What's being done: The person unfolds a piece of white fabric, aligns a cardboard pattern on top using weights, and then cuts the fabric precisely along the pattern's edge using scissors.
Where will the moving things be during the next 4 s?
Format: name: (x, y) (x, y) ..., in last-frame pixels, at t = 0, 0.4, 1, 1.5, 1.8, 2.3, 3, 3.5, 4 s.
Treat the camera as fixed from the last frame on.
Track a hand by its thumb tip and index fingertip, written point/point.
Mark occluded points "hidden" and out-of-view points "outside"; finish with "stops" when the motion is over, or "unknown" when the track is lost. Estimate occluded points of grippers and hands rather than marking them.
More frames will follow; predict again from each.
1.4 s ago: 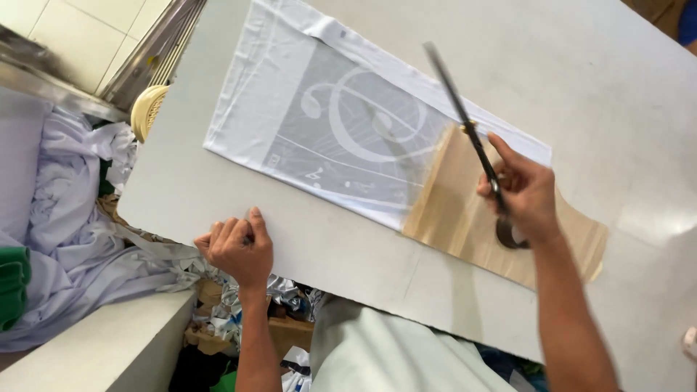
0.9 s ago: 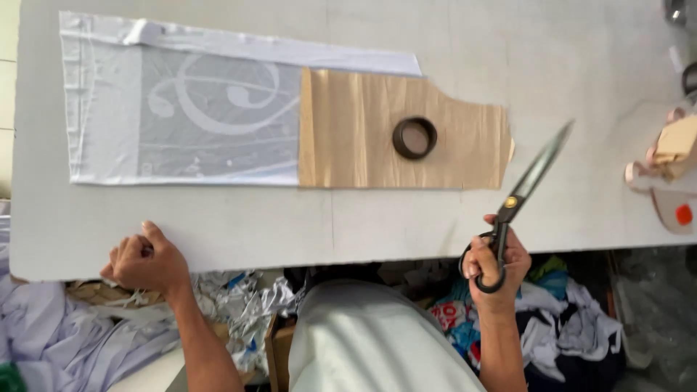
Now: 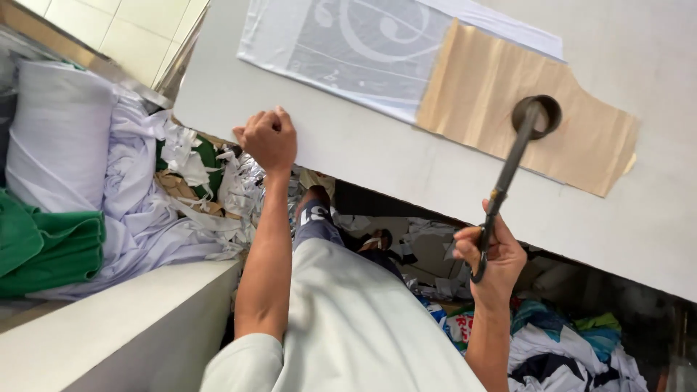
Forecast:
black tailor's scissors: (498, 196) (353, 165) (262, 135) (271, 103) (264, 100) (268, 82) (281, 51) (286, 24) (286, 1)
left hand: (279, 105)/(287, 123) (234, 6)/(228, 19) (254, 35)/outside (251, 46)/outside (250, 47)/outside stops
right hand: (459, 240)/(485, 202) (330, 206)/(357, 175) (237, 170)/(265, 152) (248, 135)/(272, 117) (239, 128)/(267, 117) (239, 109)/(271, 102) (260, 71)/(286, 74) (269, 44)/(290, 51) (275, 25)/(277, 40)

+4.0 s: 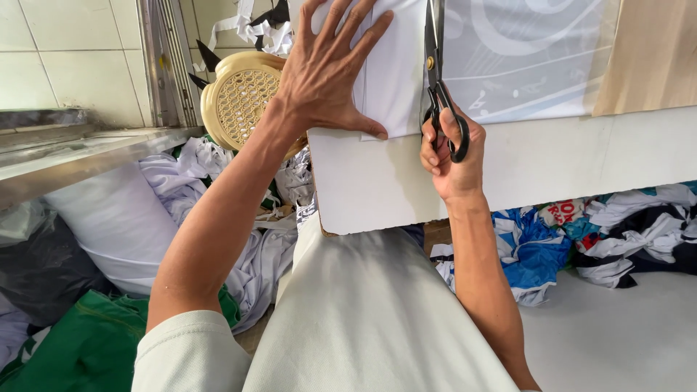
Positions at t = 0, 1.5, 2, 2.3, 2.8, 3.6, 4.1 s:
black tailor's scissors: (432, 63) (397, 1) (382, 188) (579, 172) outside outside outside
white fabric strip: (394, 71) outside (114, 154) hidden hidden hidden hidden
left hand: (390, 139)/(389, 12) (362, 52)/(359, 19) (167, 219)/(144, 229) (223, 110)/(196, 104) (689, 98)/outside outside outside
right hand: (443, 111)/(427, 112) (396, 34)/outside (411, 243)/(402, 173) (535, 234)/(566, 190) outside outside outside

